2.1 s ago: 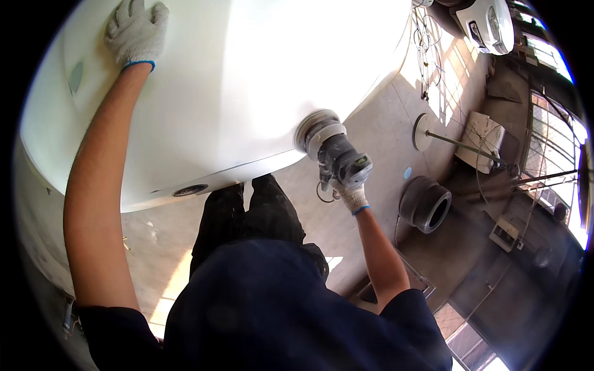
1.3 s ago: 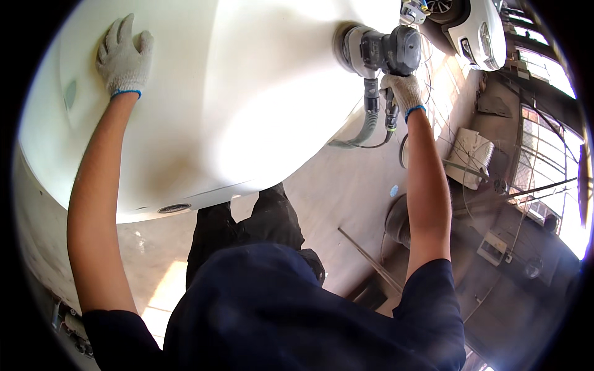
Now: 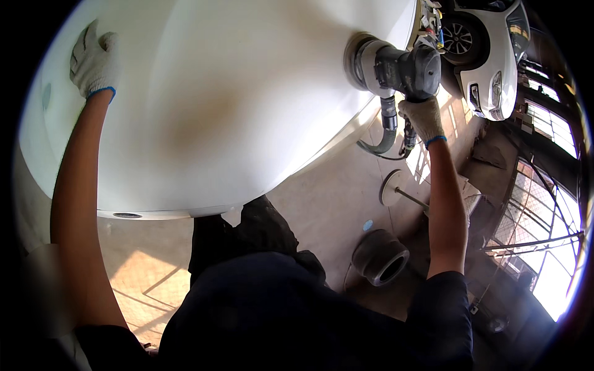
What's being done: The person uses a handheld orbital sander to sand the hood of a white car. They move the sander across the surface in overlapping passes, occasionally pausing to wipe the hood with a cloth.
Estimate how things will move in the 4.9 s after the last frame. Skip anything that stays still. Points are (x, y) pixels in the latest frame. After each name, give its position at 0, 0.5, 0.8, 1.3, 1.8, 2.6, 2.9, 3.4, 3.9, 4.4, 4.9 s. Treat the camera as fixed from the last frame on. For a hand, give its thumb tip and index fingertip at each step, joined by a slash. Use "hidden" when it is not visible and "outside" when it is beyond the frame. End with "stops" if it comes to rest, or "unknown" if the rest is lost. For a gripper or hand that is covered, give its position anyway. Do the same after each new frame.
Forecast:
gray and black orbital sander: (392, 68) (329, 141) (402, 65) outside (357, 69) (326, 98) outside outside outside outside hidden
left hand: (107, 34)/(95, 18) (118, 21)/(103, 8) (112, 31)/(100, 17) (97, 42)/(89, 25) (115, 30)/(102, 16) (116, 35)/(106, 19) (112, 38)/(103, 22) (123, 26)/(102, 29) (139, 11)/outside (138, 13)/outside (139, 12)/outside
right hand: (400, 103)/(401, 101) (335, 178)/(347, 156) (403, 94)/(404, 93) (435, 10)/(437, 14) (363, 108)/(362, 109) (319, 134)/(340, 104) (393, 12)/(395, 5) outside outside outside unknown

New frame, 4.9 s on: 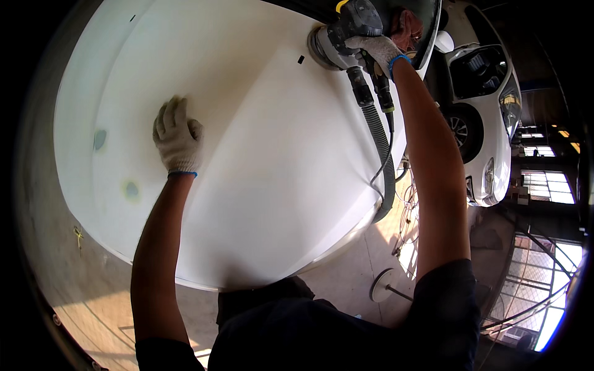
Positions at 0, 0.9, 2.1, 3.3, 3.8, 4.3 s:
gray and black orbital sander: (343, 37) (413, 86) (392, 87) (349, 86) (396, 138) (299, 91)
right hand: (344, 41)/(350, 45) (414, 91)/(416, 97) (393, 94)/(397, 103) (353, 100)/(360, 107) (396, 150)/(400, 158) (304, 119)/(312, 107)

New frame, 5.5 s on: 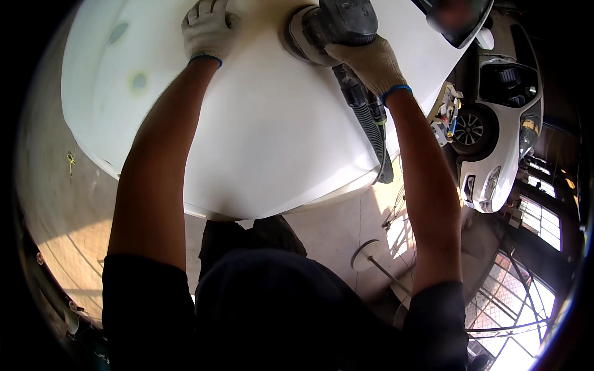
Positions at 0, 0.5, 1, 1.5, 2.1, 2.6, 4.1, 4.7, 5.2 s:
gray and black orbital sander: (329, 28) (402, 125) (341, 58) (315, 95) (395, 145) (315, 66) (356, 13) (281, 80) (199, 214)
right hand: (332, 52)/(346, 61) (396, 143)/(399, 145) (337, 84)/(349, 87) (321, 126)/(336, 112) (389, 162)/(393, 160) (316, 95)/(330, 102) (356, 25)/(366, 33) (283, 112)/(295, 111) (222, 240)/(220, 197)

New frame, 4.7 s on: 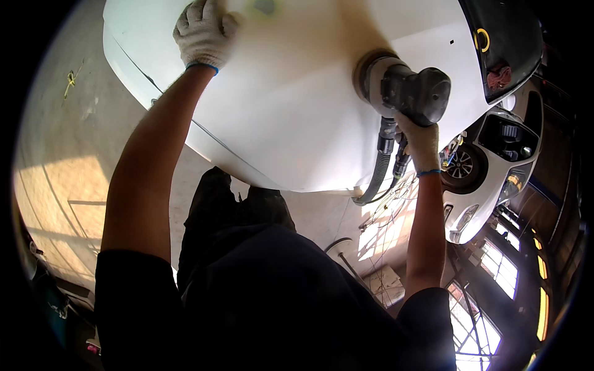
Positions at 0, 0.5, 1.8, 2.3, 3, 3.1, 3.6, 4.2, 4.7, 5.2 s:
gray and black orbital sander: (402, 89) (264, 176) (484, 103) (487, 96) (480, 56) (476, 49) (489, 110) (494, 92) (496, 111) (499, 117)
left hand: (232, 15)/outside (230, 15)/outside (223, 15)/(196, 8) (332, 26)/(323, 2) (349, 44)/(344, 15) (344, 40)/(340, 13) (331, 31)/(322, 7) (502, 94)/(490, 69) (502, 105)/(495, 86) (506, 112)/(500, 96)
right hand: (394, 115)/(398, 117) (281, 210)/(296, 165) (481, 119)/(479, 122) (485, 108)/(484, 112) (488, 73)/(485, 77) (485, 64)/(482, 69) (485, 123)/(483, 128) (493, 114)/(490, 92) (498, 136)/(491, 117) (499, 138)/(491, 122)

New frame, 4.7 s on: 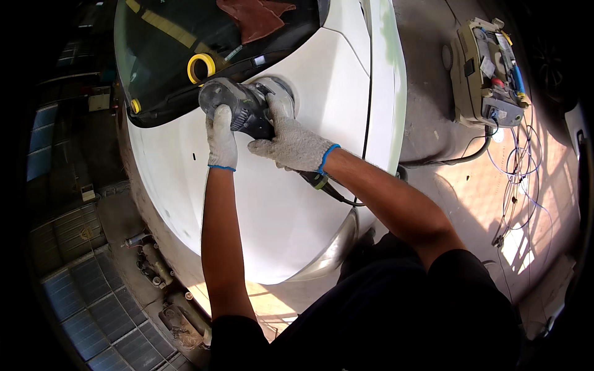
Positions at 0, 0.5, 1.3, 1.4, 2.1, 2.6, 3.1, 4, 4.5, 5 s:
gray and black orbital sander: (245, 106) (277, 68) (302, 102) (298, 76) (319, 59) (317, 90) (321, 80) (323, 155) (274, 262) (331, 84)
left hand: (217, 107)/(219, 92) (251, 62)/(248, 55) (263, 94)/(266, 78) (259, 69)/(260, 61) (283, 41)/(277, 38) (284, 71)/(282, 59) (292, 59)/(284, 55) (346, 128)/(338, 104) (256, 282)/(266, 254) (287, 192)/(263, 179)
right hand: (251, 148)/(274, 97) (281, 119)/(310, 73) (307, 147)/(337, 91) (303, 124)/(333, 79) (325, 96)/(356, 62) (323, 132)/(351, 88) (332, 126)/(352, 90) (339, 168)/(346, 160) (296, 281)/(294, 251) (349, 115)/(358, 109)

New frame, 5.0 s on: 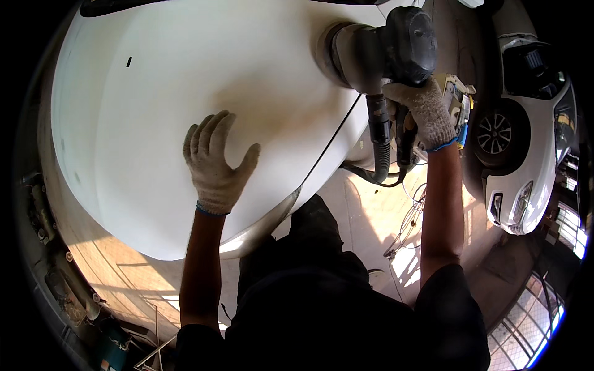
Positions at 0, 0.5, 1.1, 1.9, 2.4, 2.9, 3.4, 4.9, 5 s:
gray and black orbital sander: (379, 54) (311, 21) (405, 30) (232, 206) (404, 34) (260, 181) (175, 273) (206, 260) (198, 263)
left hand: (243, 146)/(222, 117) (153, 163)/(136, 155) (160, 156)/(141, 150) (143, 179)/(133, 166) (139, 182)/(129, 171) (143, 188)/(133, 176) (189, 292)/(191, 278) (134, 191)/(128, 178) (132, 193)/(128, 182)
right hand: (381, 89)/(385, 90) (334, 57)/(339, 41) (417, 59)/(418, 63) (259, 231)/(249, 189) (414, 65)/(415, 70) (270, 223)/(274, 223) (185, 295)/(188, 273) (203, 281)/(208, 276) (200, 284)/(205, 277)

